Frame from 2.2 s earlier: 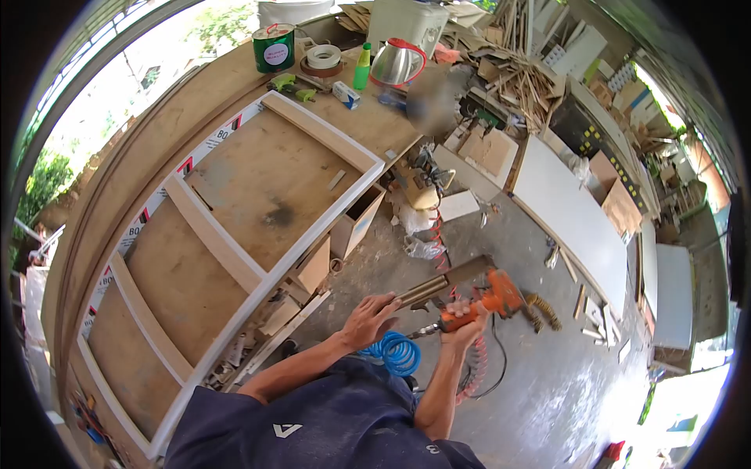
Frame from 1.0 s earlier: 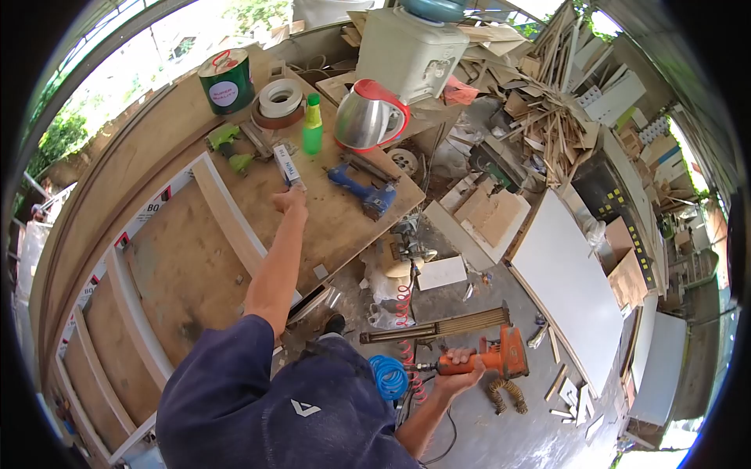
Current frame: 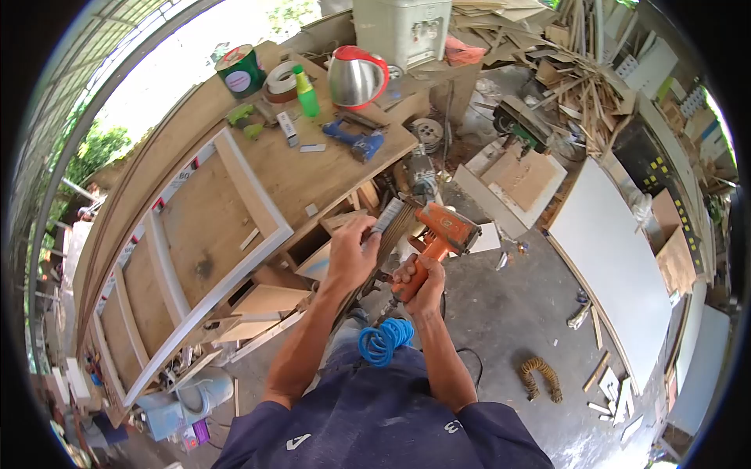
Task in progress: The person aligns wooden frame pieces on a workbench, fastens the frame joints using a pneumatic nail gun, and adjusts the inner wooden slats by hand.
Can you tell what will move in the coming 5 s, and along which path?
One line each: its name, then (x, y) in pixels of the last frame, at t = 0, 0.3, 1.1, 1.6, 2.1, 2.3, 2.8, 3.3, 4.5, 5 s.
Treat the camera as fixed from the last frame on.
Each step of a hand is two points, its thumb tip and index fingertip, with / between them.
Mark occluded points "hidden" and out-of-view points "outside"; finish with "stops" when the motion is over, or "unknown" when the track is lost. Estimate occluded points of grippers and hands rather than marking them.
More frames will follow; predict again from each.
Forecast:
orange pneumatic nail gun: (434, 234) (386, 244) (244, 327) (230, 354) (200, 326) (185, 318) (201, 341) (200, 379) (195, 364) (207, 379)
blue coiled air hose: (384, 340) (362, 361) (263, 415) (248, 428) (208, 398) (189, 393) (182, 386) (174, 401) (179, 400) (185, 403)
left hand: (377, 234)/(375, 224) (336, 264)/(331, 255) (213, 348)/(204, 327) (179, 401)/(188, 389) (147, 367)/(150, 350) (135, 344)/(143, 326) (139, 331)/(147, 325) (171, 345)/(168, 333) (175, 346)/(176, 339) (157, 344)/(158, 333)
right hand: (423, 258)/(414, 248) (378, 274)/(366, 261) (248, 340)/(240, 336) (232, 361)/(227, 355) (205, 333)/(198, 328) (187, 329)/(183, 314) (200, 350)/(200, 334) (196, 383)/(198, 374) (193, 370)/(192, 375) (202, 384)/(204, 373)

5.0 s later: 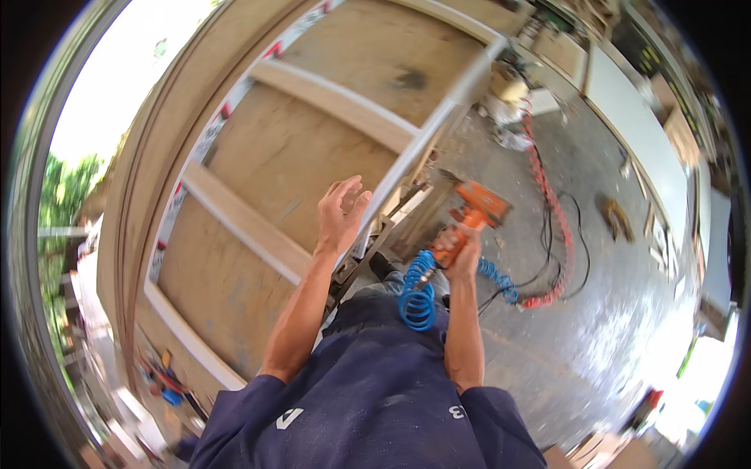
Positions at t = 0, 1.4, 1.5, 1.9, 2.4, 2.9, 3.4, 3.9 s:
orange pneumatic nail gun: (469, 213) (430, 284) (418, 288) (370, 316) stops
blue coiled air hose: (419, 293) (410, 370) (400, 373) (357, 394) (339, 391) stops
left hand: (367, 195)/(358, 181) (305, 289)/(298, 255) (309, 289)/(311, 255) (312, 283)/(316, 256) (316, 284)/(321, 258) (318, 282)/(321, 260) (320, 279)/(322, 258) (320, 275)/(324, 243)
right hand: (463, 226)/(452, 213) (429, 303)/(422, 301) (415, 306)/(407, 304) (369, 337)/(358, 326) (356, 337)/(345, 317) stops

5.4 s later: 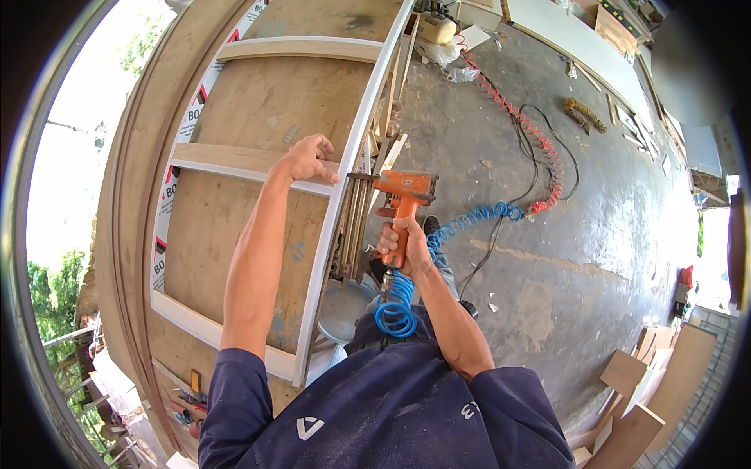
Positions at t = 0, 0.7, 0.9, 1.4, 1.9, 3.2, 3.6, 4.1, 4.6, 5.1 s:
orange pneumatic nail gun: (397, 199) (396, 201) (396, 207) (390, 220) (389, 221) (391, 220) (409, 211) (447, 207) (442, 203) (419, 213)
blue coiled air hose: (397, 304) (395, 306) (394, 312) (392, 319) (390, 320) (387, 321) (395, 308) (416, 303) (403, 310) (392, 321)
left hand: (337, 181)/(329, 151) (338, 181)/(329, 152) (329, 195)/(326, 151) (311, 195)/(317, 151) (312, 196)/(318, 151) (310, 194)/(318, 151) (298, 210)/(292, 192) (311, 273)/(330, 266) (290, 262)/(301, 238) (299, 199)/(285, 167)
right hand: (397, 221)/(378, 213) (396, 222)/(379, 214) (396, 232)/(376, 223) (391, 243)/(372, 234) (389, 243)/(371, 234) (388, 244)/(371, 235) (409, 222)/(393, 214) (449, 214)/(433, 206) (440, 216)/(420, 204) (418, 230)/(409, 228)

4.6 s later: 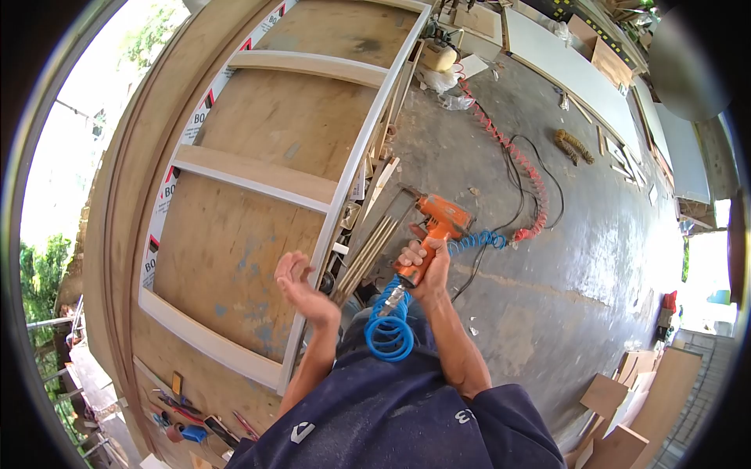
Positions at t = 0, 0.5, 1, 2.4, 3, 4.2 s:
orange pneumatic nail gun: (432, 226) (409, 235) (383, 241) (386, 233) stops
blue coiled air hose: (390, 325) (378, 335) (372, 341) (377, 338) stops
left hand: (286, 272)/(297, 250) (299, 213)/(288, 180) (301, 208)/(306, 163) stops
right hand: (429, 239)/(411, 226) (408, 250)/(399, 248) (379, 260)/(363, 250) (383, 256)/(368, 247) stops

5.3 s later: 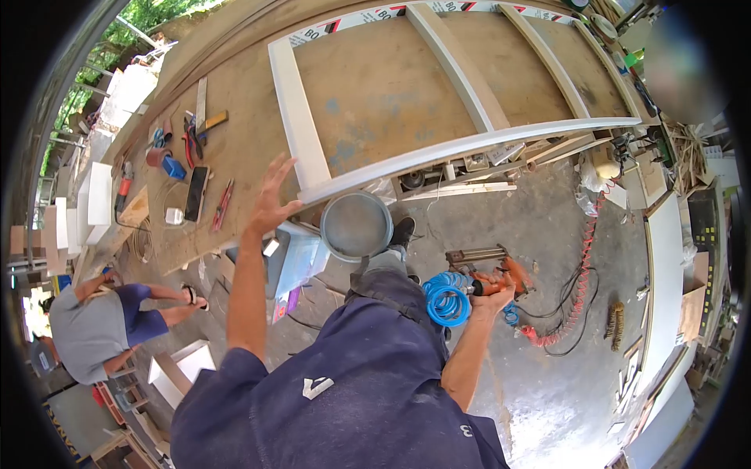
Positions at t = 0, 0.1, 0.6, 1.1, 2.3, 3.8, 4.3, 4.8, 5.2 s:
orange pneumatic nail gun: (495, 276) (490, 281) (484, 309) (452, 290) (336, 244) (337, 239) stops
blue coiled air hose: (447, 298) (443, 308) (430, 328) (381, 318) (346, 289) stops
left hand: (298, 204)/(295, 159) (296, 214)/(316, 162) (292, 207)/(336, 173) (304, 199)/(337, 178) (308, 194)/(333, 184) (310, 187)/(329, 184) unknown
right hand: (509, 273)/(500, 269) (503, 279)/(494, 277) (495, 312)/(488, 306) (455, 295)/(447, 285) (322, 255)/(320, 238) (323, 252)/(322, 231) unknown

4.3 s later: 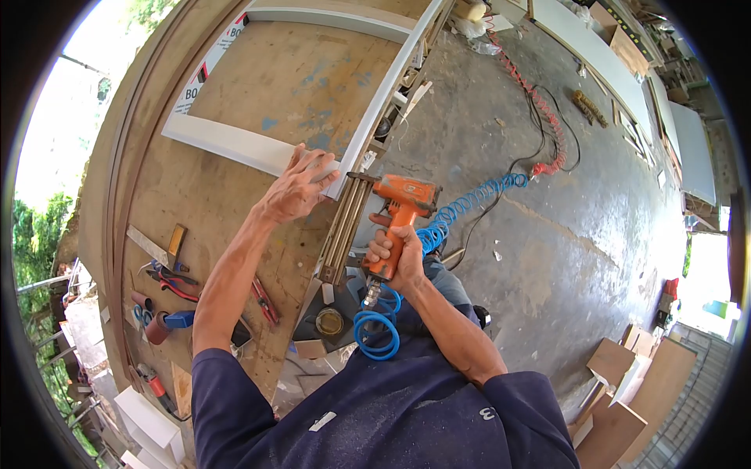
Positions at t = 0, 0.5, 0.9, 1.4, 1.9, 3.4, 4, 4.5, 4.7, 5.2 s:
orange pneumatic nail gun: (394, 206) (394, 204) (394, 204) (394, 206) (393, 208) (389, 221) (383, 228) stops
blue coiled air hose: (435, 236) (436, 239) (436, 237) (436, 239) (437, 243) (432, 246) (426, 248) stops

